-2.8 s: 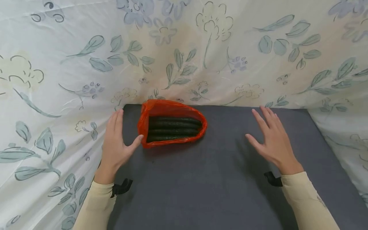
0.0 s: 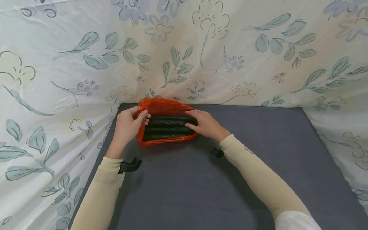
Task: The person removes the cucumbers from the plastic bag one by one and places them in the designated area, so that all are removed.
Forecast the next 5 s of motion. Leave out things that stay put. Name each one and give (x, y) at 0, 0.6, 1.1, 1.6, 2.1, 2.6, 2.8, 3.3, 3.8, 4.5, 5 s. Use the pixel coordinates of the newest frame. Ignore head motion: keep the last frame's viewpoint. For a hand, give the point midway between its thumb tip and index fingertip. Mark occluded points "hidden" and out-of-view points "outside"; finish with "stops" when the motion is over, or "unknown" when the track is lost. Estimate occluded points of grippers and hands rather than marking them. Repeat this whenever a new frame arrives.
dark green cucumber: (172, 118) (172, 118) (172, 118) (171, 119) (171, 117) (170, 119) (170, 118) (170, 117) (173, 115) (179, 113) (186, 110)
right hand: (187, 120) (181, 121) (178, 121) (178, 124) (177, 124) (177, 123) (177, 122) (179, 120) (184, 114) (198, 113) (204, 112)

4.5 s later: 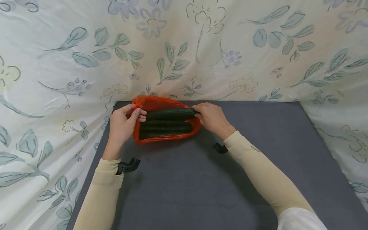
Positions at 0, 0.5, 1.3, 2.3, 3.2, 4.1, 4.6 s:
dark green cucumber: (175, 114) (182, 110) (196, 110) (216, 108) (229, 110) (231, 115) (231, 115)
right hand: (195, 112) (201, 111) (213, 111) (235, 109) (247, 112) (246, 115) (246, 115)

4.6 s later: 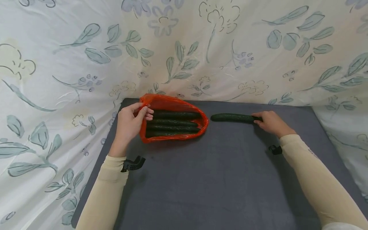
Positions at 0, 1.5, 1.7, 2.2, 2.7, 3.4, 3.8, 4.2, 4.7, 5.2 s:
right hand: (255, 119) (254, 119) (254, 118) (252, 119) (251, 114) (238, 111) (229, 108) (222, 108) (213, 109) (204, 110)

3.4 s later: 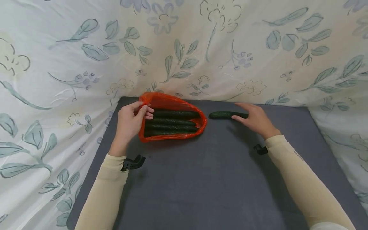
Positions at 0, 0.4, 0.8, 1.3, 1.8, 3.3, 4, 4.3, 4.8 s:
right hand: (236, 111) (228, 108) (221, 108) (212, 109) (203, 110) (182, 117) stops

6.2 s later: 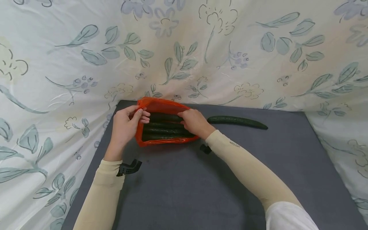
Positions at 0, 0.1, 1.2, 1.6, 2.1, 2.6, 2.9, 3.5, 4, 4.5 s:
dark green cucumber: (172, 119) (172, 119) (188, 118) (197, 116) (207, 116) (220, 115) (228, 115) (241, 121) (241, 125) (239, 128)
right hand: (180, 119) (180, 119) (205, 117) (215, 115) (227, 116) (242, 115) (250, 117) (261, 122) (260, 127) (258, 128)

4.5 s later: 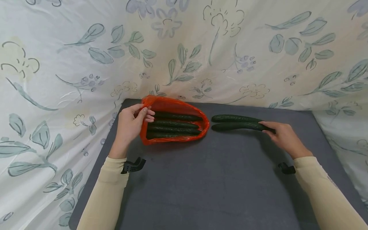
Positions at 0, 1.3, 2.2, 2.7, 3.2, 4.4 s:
dark green cucumber: (244, 126) (242, 131) (250, 135) stops
right hand: (264, 128) (263, 133) (251, 124) (234, 119) (213, 119) (187, 126)

